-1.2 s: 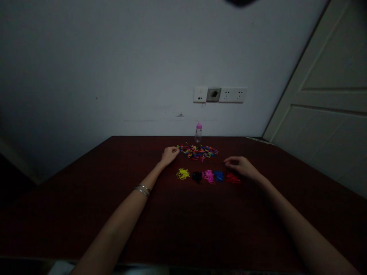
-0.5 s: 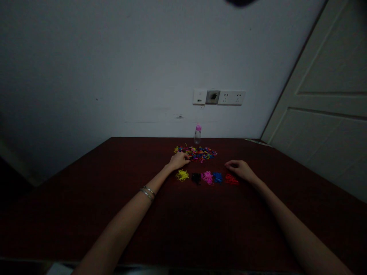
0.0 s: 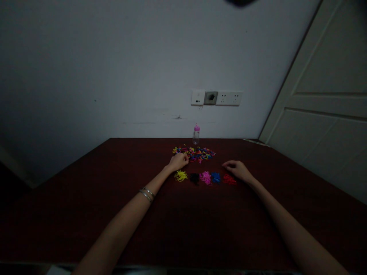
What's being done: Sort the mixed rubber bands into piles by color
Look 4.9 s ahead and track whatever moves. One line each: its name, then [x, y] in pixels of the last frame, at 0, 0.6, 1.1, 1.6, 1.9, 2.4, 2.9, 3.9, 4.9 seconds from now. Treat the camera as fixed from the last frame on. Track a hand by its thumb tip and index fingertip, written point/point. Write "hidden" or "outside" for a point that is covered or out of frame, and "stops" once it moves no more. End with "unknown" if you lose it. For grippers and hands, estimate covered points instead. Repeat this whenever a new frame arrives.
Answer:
blue rubber band: [188, 160] [220, 173] hidden hidden hidden hidden hidden hidden hidden
red rubber band: hidden hidden hidden hidden hidden hidden [208, 158] [220, 162] hidden
left hand: [186, 162]/[188, 163] [219, 172]/[221, 173] [217, 172]/[219, 168] [172, 150]/[174, 153] [166, 150]/[170, 150] [169, 151]/[172, 153] stops
right hand: [226, 167]/[222, 167] [226, 167]/[221, 166] [226, 167]/[221, 167] [225, 167]/[220, 167] [224, 167]/[220, 167] [215, 161]/[211, 159] [210, 161]/[207, 159] [221, 162]/[219, 160] [225, 162]/[225, 159]

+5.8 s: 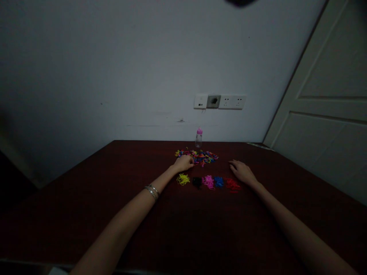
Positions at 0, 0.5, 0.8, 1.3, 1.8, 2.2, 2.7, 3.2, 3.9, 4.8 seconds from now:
red rubber band: hidden [194, 163] [200, 164] [228, 177] hidden hidden hidden hidden hidden hidden
left hand: [193, 165]/[194, 165] [193, 165]/[194, 166] [199, 163]/[200, 164] [227, 176]/[228, 177] [205, 157]/[204, 160] [173, 147]/[174, 152] [172, 149]/[173, 153] [172, 149]/[173, 154] [172, 150]/[174, 155] [169, 147]/[174, 154]
right hand: [231, 165]/[228, 163] [231, 165]/[228, 163] [231, 165]/[228, 163] [231, 166]/[228, 162] [231, 166]/[229, 163] [231, 166]/[229, 163] [231, 166]/[229, 163] [231, 166]/[228, 162] [211, 162]/[207, 159] [213, 162]/[209, 154]

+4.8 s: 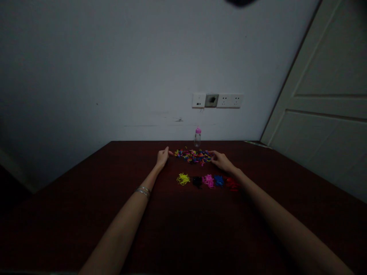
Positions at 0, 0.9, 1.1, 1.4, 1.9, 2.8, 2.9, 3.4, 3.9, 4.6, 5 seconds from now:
yellow rubber band: [210, 159] [187, 169] [185, 174] hidden hidden hidden hidden hidden hidden hidden hidden
black rubber band: hidden hidden hidden hidden hidden hidden hidden [192, 161] [191, 158] [195, 174] hidden
left hand: [168, 147]/[172, 154] [168, 147]/[172, 154] [167, 147]/[172, 154] [168, 148]/[173, 154] [171, 151]/[174, 156] [189, 162]/[192, 162] [189, 162]/[192, 163] [189, 163]/[191, 165] [189, 158]/[191, 160] [193, 173]/[194, 174] [189, 165]/[191, 165]
right hand: [212, 161]/[208, 153] [192, 169]/[184, 157] [189, 173]/[179, 162] [196, 171]/[187, 158] [229, 162]/[225, 157] [237, 168]/[232, 163] stops

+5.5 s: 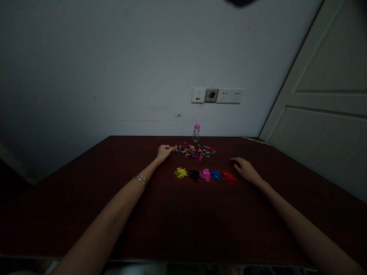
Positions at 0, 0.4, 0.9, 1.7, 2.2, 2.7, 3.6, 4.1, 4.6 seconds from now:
yellow rubber band: hidden hidden hidden hidden [209, 156] [209, 155] [183, 167] hidden hidden
right hand: [234, 165]/[230, 161] [234, 164]/[229, 163] [212, 158]/[212, 158] [210, 156]/[210, 157] [209, 156]/[210, 158] [211, 155]/[211, 157] [189, 166]/[184, 166] [226, 159]/[220, 157] [231, 163]/[224, 158]

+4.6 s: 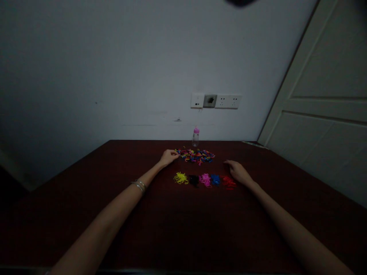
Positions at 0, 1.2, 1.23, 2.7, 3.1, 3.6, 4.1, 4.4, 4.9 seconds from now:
left hand: [179, 155]/[179, 156] [191, 153]/[190, 154] [191, 153]/[190, 153] [168, 148]/[168, 152] stops
right hand: [231, 167]/[223, 163] [231, 167]/[223, 163] [231, 167]/[223, 163] [231, 167]/[223, 163] [228, 165]/[222, 162] [212, 161]/[212, 160] [214, 160]/[214, 161] [215, 165]/[215, 166] [219, 166]/[217, 169]

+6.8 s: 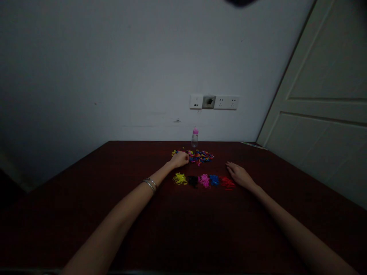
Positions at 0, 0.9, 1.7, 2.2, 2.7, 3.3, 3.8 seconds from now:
black rubber band: [189, 160] [189, 172] hidden hidden hidden hidden hidden
left hand: [187, 161]/[188, 162] [186, 172]/[188, 173] [172, 153]/[170, 155] [167, 152]/[166, 154] stops
right hand: [227, 168]/[225, 165] [227, 168]/[224, 165] [228, 168]/[225, 165] [226, 167]/[224, 164] [209, 163]/[208, 164] [202, 163]/[203, 164] [204, 162]/[205, 163]

